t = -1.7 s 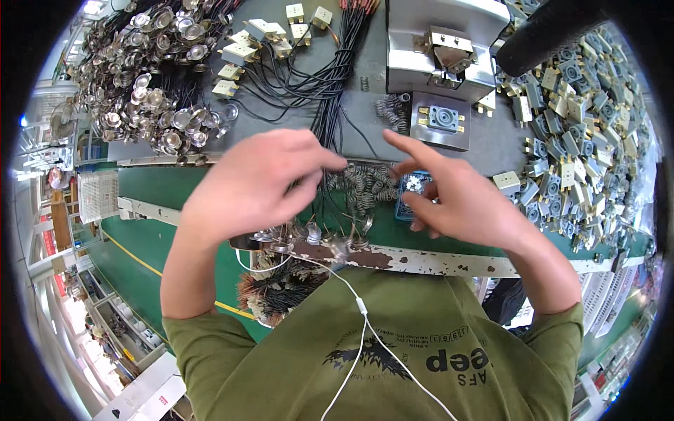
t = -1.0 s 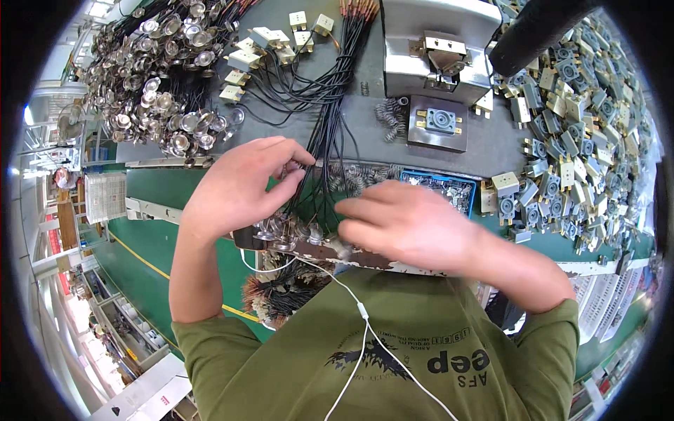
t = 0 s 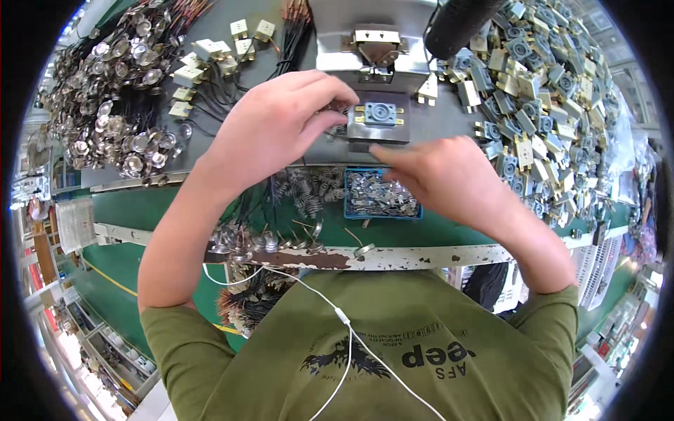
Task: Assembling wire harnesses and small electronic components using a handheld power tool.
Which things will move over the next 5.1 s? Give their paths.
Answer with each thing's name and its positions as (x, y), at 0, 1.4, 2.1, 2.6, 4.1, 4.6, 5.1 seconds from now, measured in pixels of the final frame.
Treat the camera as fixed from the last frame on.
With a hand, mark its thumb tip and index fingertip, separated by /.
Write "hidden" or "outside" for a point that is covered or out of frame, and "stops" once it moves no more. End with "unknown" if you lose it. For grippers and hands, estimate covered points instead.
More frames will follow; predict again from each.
black electric screwdriver: (463, 21) (463, 21) (463, 21) (463, 21) (474, 26) (522, 46) outside
round metal capsule with black lead: hidden (403, 132) (414, 110) (400, 120) (381, 115) stops
left hand: (338, 119)/(347, 101) (344, 133)/(344, 123) (358, 147)/(363, 135) (356, 145)/(353, 128) (371, 125)/(368, 106) (369, 126)/(380, 103) (370, 129)/(381, 106)
right hand: (392, 179)/(376, 153) (410, 128)/(387, 119) (415, 129)/(399, 109) (396, 140)/(395, 102) unknown

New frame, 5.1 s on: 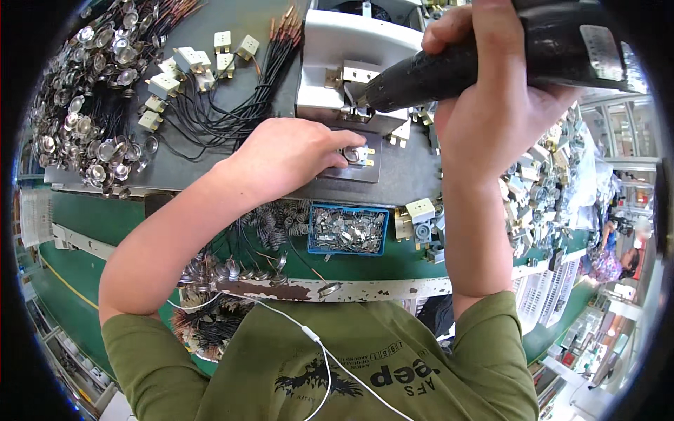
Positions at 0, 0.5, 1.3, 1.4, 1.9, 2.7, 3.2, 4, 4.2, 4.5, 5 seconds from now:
black electric screwdriver: (505, 58) (495, 38) (496, 92) (496, 92) (466, 100) (464, 136) (522, 76) (497, 41) (499, 80) (511, 117) (479, 101)
left hand: (340, 163)/(353, 141) (338, 166)/(356, 143) (340, 162)/(353, 138) (341, 162)/(353, 138) (339, 159)/(353, 137) (340, 226)/(342, 224) (343, 237)/(348, 231) (347, 232)/(359, 227) (333, 170)/(334, 164) (335, 161)/(332, 152) (318, 164)/(324, 157)
right hand: outside outside (423, 42)/(446, 38) (417, 44)/(440, 40) (390, 58)/(420, 43) (524, 125)/(516, 61) (490, 7)/(518, 11) (398, 5)/outside (407, 24)/(444, 8) (432, 58)/(492, 37) (387, 58)/(522, 24)

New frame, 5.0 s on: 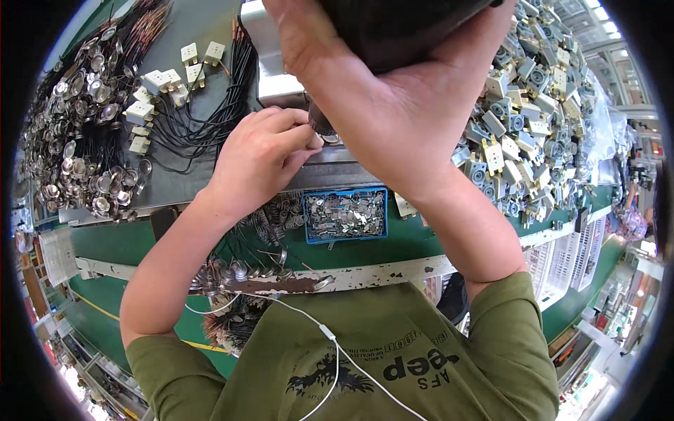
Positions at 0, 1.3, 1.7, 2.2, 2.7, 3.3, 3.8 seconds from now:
black electric screwdriver: (390, 32) (286, 41) outside outside stops
grey thermostat housing with brass tabs: (331, 140) (331, 140) (344, 154) hidden hidden hidden hidden
round metal capsule with black lead: (330, 137) (330, 137) (344, 151) hidden hidden hidden hidden
left hand: (302, 153)/(306, 145) (321, 150)/(309, 128) (329, 168)/(345, 146) (129, 188)/(105, 168) (190, 253)/(153, 220) (130, 228)/(115, 201) (237, 151)/(237, 146)
right hand: (275, 29)/outside (277, 29)/outside outside (499, 151)/(590, 121) (435, 170)/(487, 118) (434, 166)/(463, 115) (483, 156)/(501, 107)

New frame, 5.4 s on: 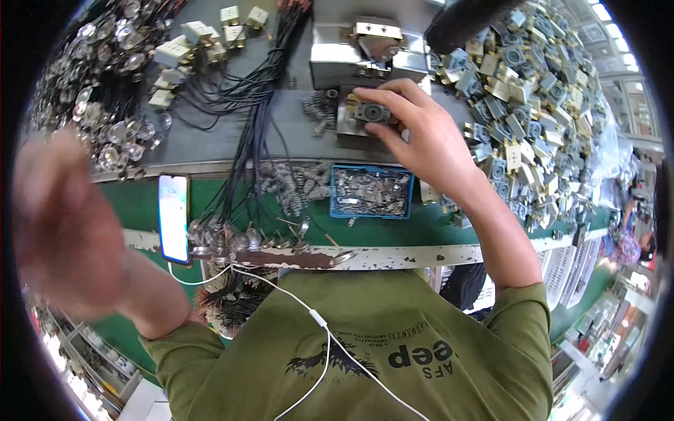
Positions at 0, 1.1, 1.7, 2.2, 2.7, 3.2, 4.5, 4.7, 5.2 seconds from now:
round metal capsule with black lead: (342, 258) hidden (442, 175) (445, 185) (431, 150) (398, 139) (378, 160) (383, 165) (383, 109)
right hand: (376, 131)/(366, 95) (328, 249)/(310, 186) (401, 172)/(395, 147) (407, 194)/(422, 159) (417, 166)/(415, 140) (407, 132)/(376, 127) (382, 174)/(368, 144) (409, 165)/(395, 127) unknown

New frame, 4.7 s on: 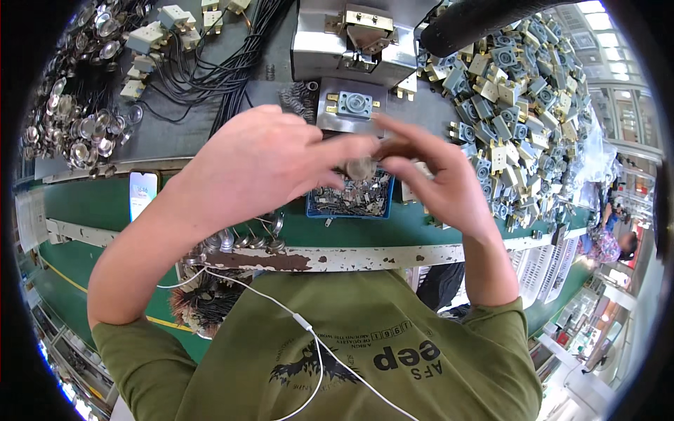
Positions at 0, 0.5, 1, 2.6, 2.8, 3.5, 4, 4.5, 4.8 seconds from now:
black electric screwdriver: (474, 21) (474, 21) (524, 45) (526, 15) (514, 27) (510, 30) (507, 31) (483, 43) (462, 56)
round metal capsule with black lead: (360, 166) (356, 106) (352, 105) (358, 106) (354, 105) (357, 105) stops
left hand: (328, 180)/(341, 153) (340, 117)/(350, 95) (336, 117)/(343, 93) (337, 118)/(343, 95) (337, 117)/(344, 93) (336, 118)/(345, 93) (336, 118)/(342, 95) (337, 114)/(346, 91) (335, 113)/(345, 90)

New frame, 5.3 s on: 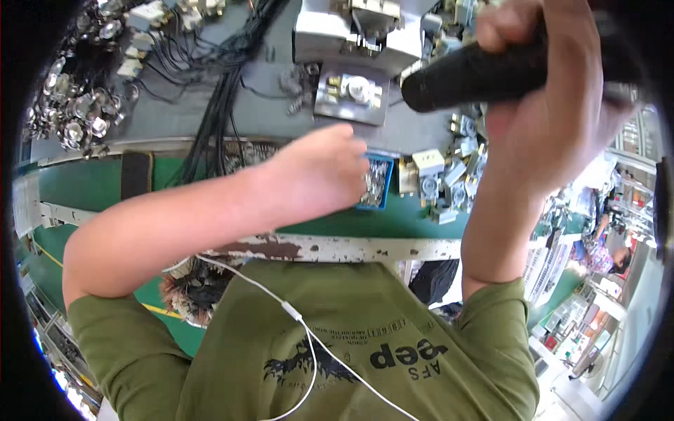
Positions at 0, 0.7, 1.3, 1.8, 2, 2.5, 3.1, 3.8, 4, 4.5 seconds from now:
black electric screwdriver: (516, 65) outside outside outside (528, 19) outside (392, 1) outside (548, 25) (541, 28)
left hand: (331, 188)/(331, 190) (344, 197)/(354, 190) (340, 187)/(348, 184) (331, 99)/(327, 91) (334, 104)/(330, 95) (316, 108)/(320, 98) (333, 100)/(324, 79) (336, 95)/(329, 73) (337, 109)/(338, 83) (306, 95)/(328, 65)

